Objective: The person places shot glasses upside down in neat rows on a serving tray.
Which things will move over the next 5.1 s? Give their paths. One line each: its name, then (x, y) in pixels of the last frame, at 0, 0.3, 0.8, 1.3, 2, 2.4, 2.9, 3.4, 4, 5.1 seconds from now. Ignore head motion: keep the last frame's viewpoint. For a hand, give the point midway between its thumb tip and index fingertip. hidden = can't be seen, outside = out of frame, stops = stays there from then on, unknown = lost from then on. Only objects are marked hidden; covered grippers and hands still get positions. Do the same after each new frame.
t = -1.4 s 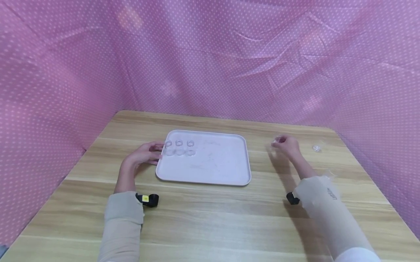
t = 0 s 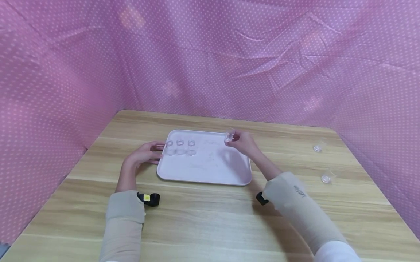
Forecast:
clear shot glass: (230, 136) (220, 137) (214, 137) (208, 145) (203, 146) stops
right hand: (224, 140) (216, 142) (211, 140) (209, 139) (198, 141) (197, 142) (199, 139) (234, 133) (294, 136) (328, 165)

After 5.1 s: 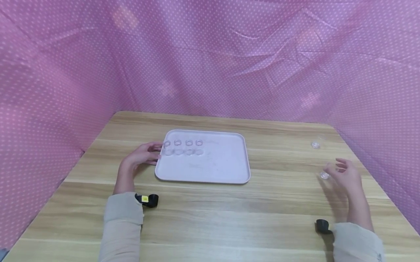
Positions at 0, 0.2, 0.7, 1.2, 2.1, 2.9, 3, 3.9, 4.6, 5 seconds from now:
clear shot glass: (326, 173) (326, 173) (327, 173) (328, 173) (306, 159) (282, 150) (279, 149) (259, 145) (247, 140) (239, 139)
right hand: (327, 162) (324, 165) (321, 171) (320, 171) (298, 160) (275, 151) (273, 151) (253, 146) (242, 143) (233, 141)

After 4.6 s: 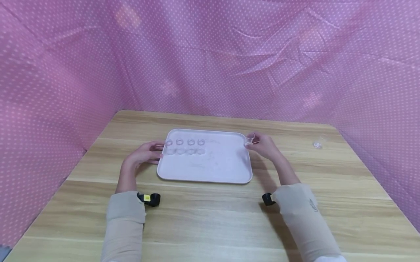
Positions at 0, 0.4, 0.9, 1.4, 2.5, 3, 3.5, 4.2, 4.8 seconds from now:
clear shot glass: (249, 140) (241, 138) (227, 138) (223, 139) (217, 145) (213, 147) stops
right hand: (244, 142) (235, 141) (225, 141) (223, 141) (213, 138) (208, 142) (205, 142) (213, 137) (271, 124)

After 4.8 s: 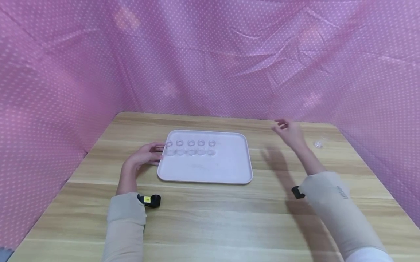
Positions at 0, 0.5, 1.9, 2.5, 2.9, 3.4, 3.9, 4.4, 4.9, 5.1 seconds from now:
clear shot glass: (320, 142) (320, 142) (318, 145) (317, 145) (317, 144) (309, 142) (289, 141) (273, 140) (261, 142) (257, 142)
right hand: (270, 124) (323, 129) (315, 144) (314, 145) (311, 143) (303, 142) (283, 141) (269, 141) (257, 144) (252, 144)

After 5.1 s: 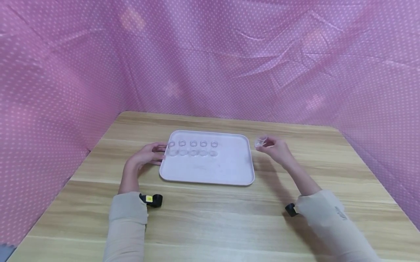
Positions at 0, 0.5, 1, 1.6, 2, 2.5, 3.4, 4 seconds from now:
clear shot glass: (260, 143) (249, 143) (238, 141) (234, 142) (232, 141) (234, 141) (228, 150) (225, 150)
right hand: (255, 145) (244, 146) (233, 144) (229, 146) (230, 145) (234, 142) (223, 145) (219, 145)

